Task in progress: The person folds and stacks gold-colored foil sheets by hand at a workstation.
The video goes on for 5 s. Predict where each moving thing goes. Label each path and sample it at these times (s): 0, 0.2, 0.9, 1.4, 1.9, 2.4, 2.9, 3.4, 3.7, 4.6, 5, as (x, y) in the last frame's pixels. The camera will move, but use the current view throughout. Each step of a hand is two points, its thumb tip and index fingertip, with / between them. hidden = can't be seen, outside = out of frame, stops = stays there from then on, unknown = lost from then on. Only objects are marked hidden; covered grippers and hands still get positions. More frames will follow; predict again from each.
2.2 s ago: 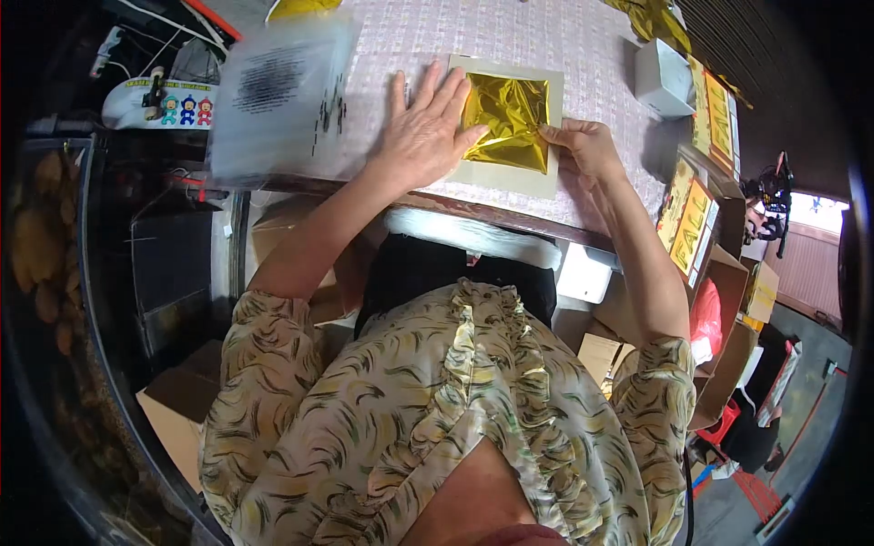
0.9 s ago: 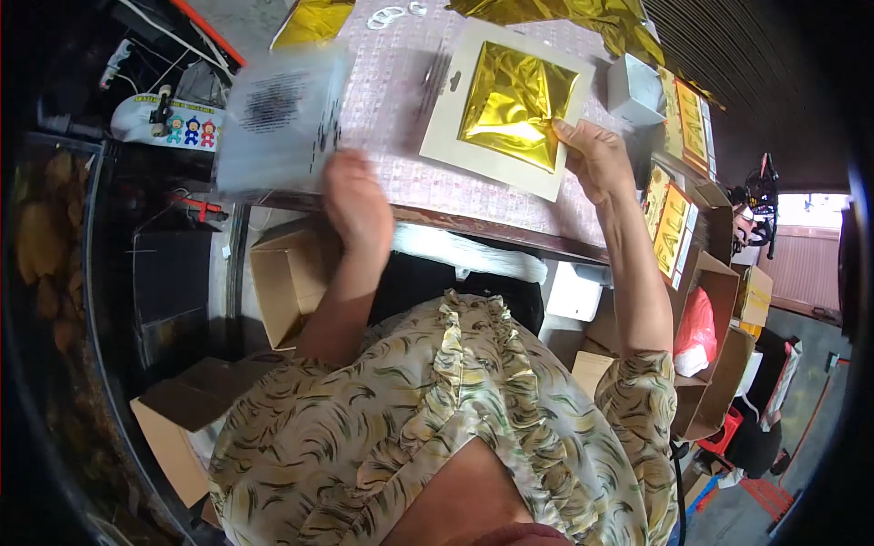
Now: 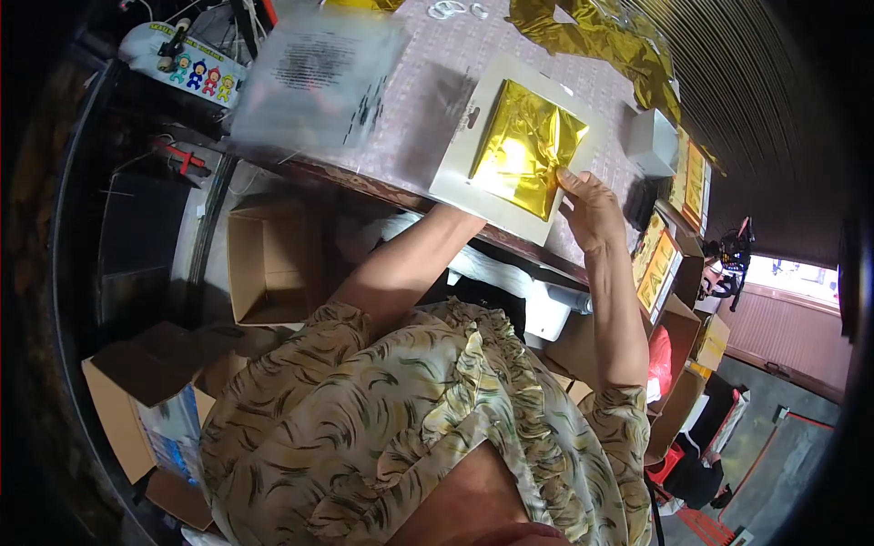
gold foil on card in clear sleeve: (526, 150) (511, 145) (526, 140) (536, 141) (533, 134) (534, 138) (551, 149) (524, 176) (529, 167) (520, 163) (513, 149)
left hand: (502, 132)/(532, 126) (503, 147)/(528, 141) (480, 107)/(513, 99) (526, 119)/(563, 115) (562, 174)/(567, 161) (520, 155)/(539, 147) (491, 165)/(503, 161) (557, 102)/(553, 75) (578, 110)/(565, 118) (525, 90)/(527, 95) (505, 82)/(508, 91)
right hand: (563, 172)/(571, 178) (549, 170)/(560, 177) (568, 167)/(550, 158) (576, 174)/(568, 168) (570, 169)/(573, 177) (594, 181)/(605, 189) (604, 188)/(611, 183) (587, 181)/(600, 185) (592, 168)/(603, 156) (614, 136)/(602, 134) (592, 142)/(586, 137)

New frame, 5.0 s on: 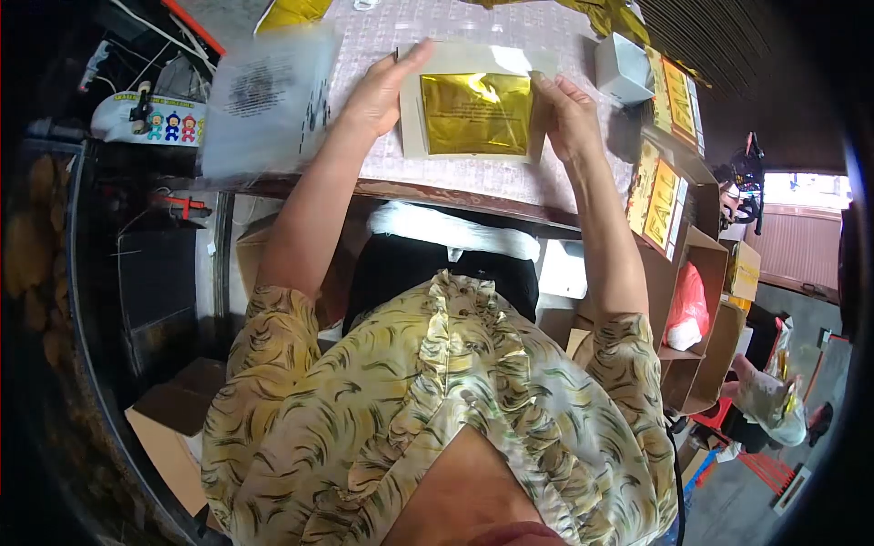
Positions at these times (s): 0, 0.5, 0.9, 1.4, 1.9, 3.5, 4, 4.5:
gold foil on card in clear sleeve: (475, 112) (465, 121) (453, 125) (457, 127) (475, 118) (461, 113) stops
left hand: (426, 47)/(439, 55) (431, 61)/(408, 52) (449, 126)/(444, 77) (416, 57)/(397, 45) (458, 34)/(466, 34) (414, 40)/(416, 34) (426, 68)/(441, 70) (414, 55)/(406, 42)
right hand: (540, 79)/(534, 76) (525, 90)/(531, 88) (463, 127)/(494, 85) (478, 121)/(509, 83) (479, 41)/(471, 14) (587, 328)/(573, 331) (575, 317)/(574, 326) (586, 331)/(588, 333)

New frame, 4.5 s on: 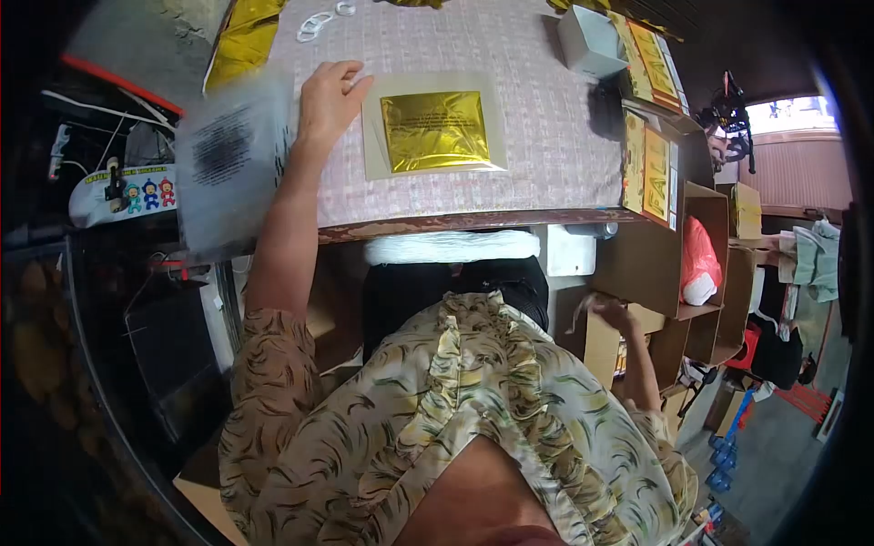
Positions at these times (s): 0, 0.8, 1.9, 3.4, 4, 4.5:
thin adhesive backing strip: (578, 313) (631, 253) hidden hidden hidden hidden
left hand: (370, 79)/(358, 67) (618, 260)/(622, 238) (524, 223)/(523, 215) (375, 83)/(388, 69) (369, 87)/(388, 79) (363, 98)/(392, 78)
right hand: (602, 313)/(605, 313) (649, 242)/(647, 243) (473, 105)/(463, 86) (479, 83)/(473, 67) (488, 81)/(482, 73) (415, 101)/(424, 63)

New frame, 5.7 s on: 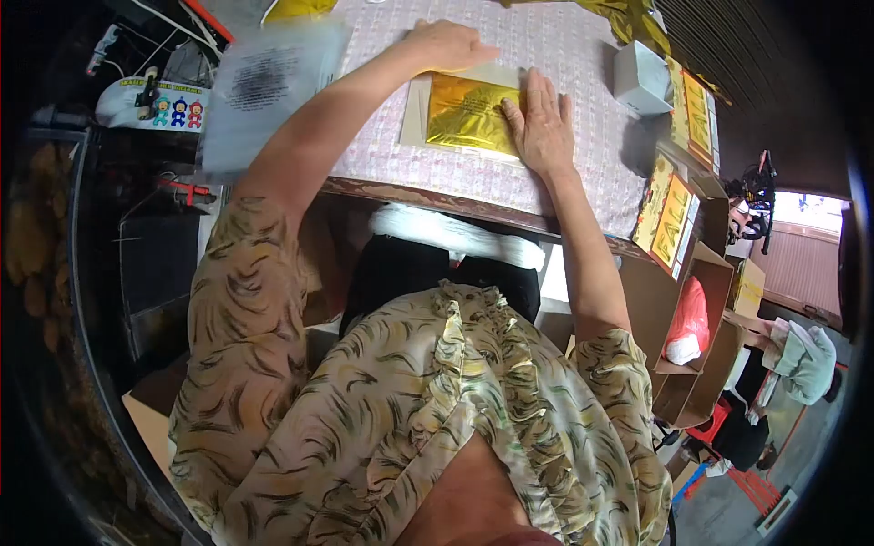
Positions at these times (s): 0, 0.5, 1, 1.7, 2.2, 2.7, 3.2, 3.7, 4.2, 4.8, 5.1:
gold foil on card in clear sleeve: (472, 113) (477, 100) (397, 143) (277, 257) (288, 253) (281, 248) (324, 227) stops
bundle of white string: (457, 235) (457, 235) (457, 235) (457, 235) (457, 235) (457, 235) (457, 235) (457, 235) (443, 238) (445, 239) (461, 260)
small open cardboard box: (314, 266) (314, 266) (314, 266) (314, 266) (314, 266) (314, 266) (277, 276) (286, 255) (284, 250) (300, 253) (300, 253)
left hand: (482, 50)/(469, 45) (521, 57)/(496, 47) (199, 301)/(208, 307) (264, 309)/(268, 302) (300, 265)/(298, 269) (307, 261)/(300, 259) (342, 280)/(337, 275) (338, 264)/(337, 262) (357, 227)/(358, 226) (396, 206)/(395, 202) (431, 179)/(430, 174)
right hand: (509, 101)/(536, 69) (538, 62)/(540, 71) (402, 68)/(386, 43) (476, 162)/(467, 158) (550, 220)/(542, 217) (518, 227)/(516, 228) (519, 245)/(517, 244) (484, 272)/(492, 244) (509, 256)/(497, 241) (519, 267)/(510, 243) (522, 281)/(510, 258)

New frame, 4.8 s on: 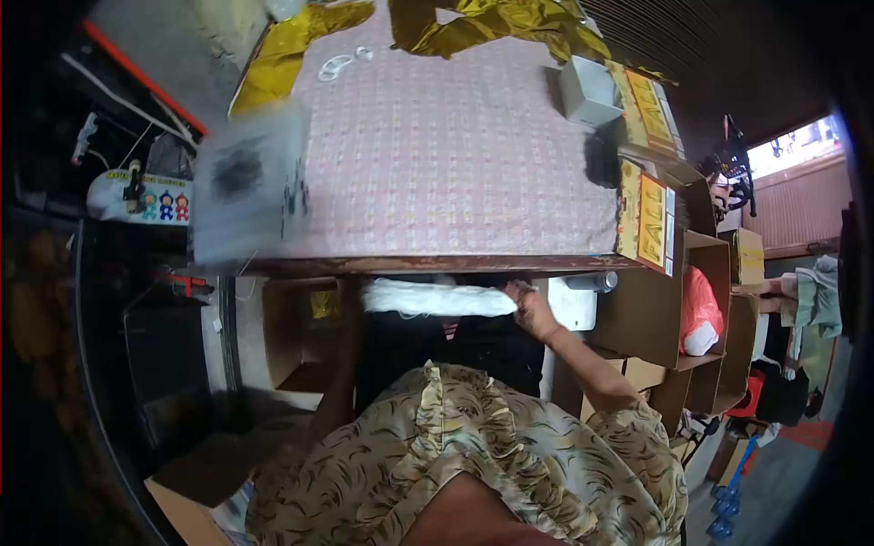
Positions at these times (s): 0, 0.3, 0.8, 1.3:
bundle of white string: (440, 298) (459, 316) (447, 305) (434, 294)
left hand: (385, 275)/(384, 271) (414, 242)/(412, 238) (391, 203)/(390, 200) (345, 315)/(343, 305)

